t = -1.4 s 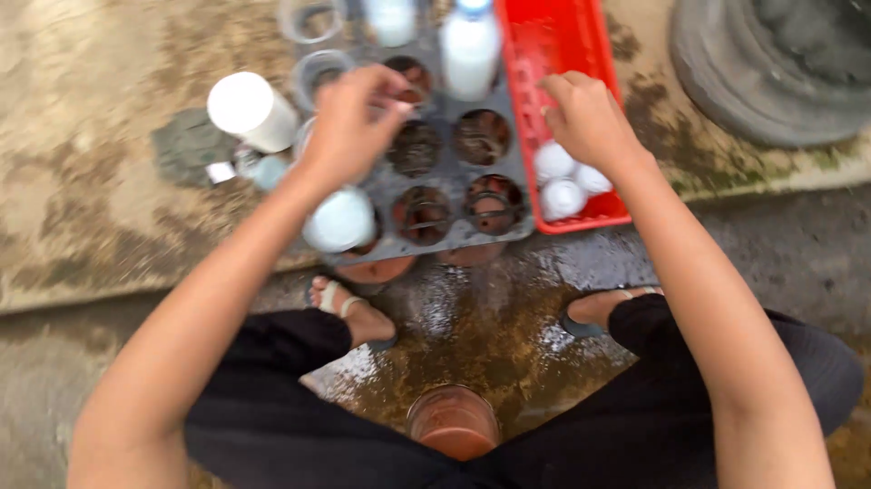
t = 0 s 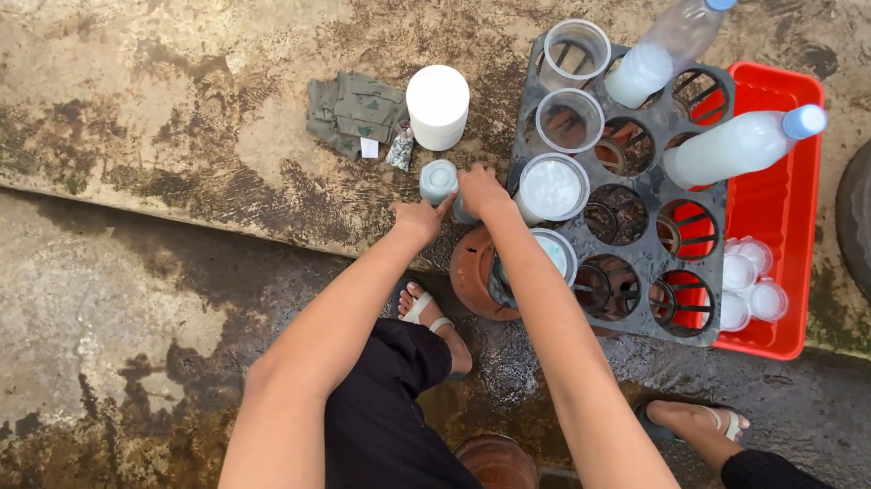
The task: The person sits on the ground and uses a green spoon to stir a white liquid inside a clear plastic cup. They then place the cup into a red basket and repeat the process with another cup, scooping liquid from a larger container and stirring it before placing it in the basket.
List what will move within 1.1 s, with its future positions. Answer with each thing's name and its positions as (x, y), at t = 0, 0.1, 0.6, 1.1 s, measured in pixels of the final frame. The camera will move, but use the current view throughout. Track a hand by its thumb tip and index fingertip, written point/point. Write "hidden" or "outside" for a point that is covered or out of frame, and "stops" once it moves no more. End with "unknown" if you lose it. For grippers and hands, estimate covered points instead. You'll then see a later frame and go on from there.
clear empty plastic cup: (465, 205) (465, 205) (456, 187) (620, 205)
left hand: (428, 222)/(450, 197) (429, 221)/(453, 197) (433, 227)/(455, 197) (564, 272)/(573, 176)
right hand: (467, 192)/(465, 179) (467, 194)/(464, 178) (463, 188)/(457, 167) (649, 198)/(620, 167)

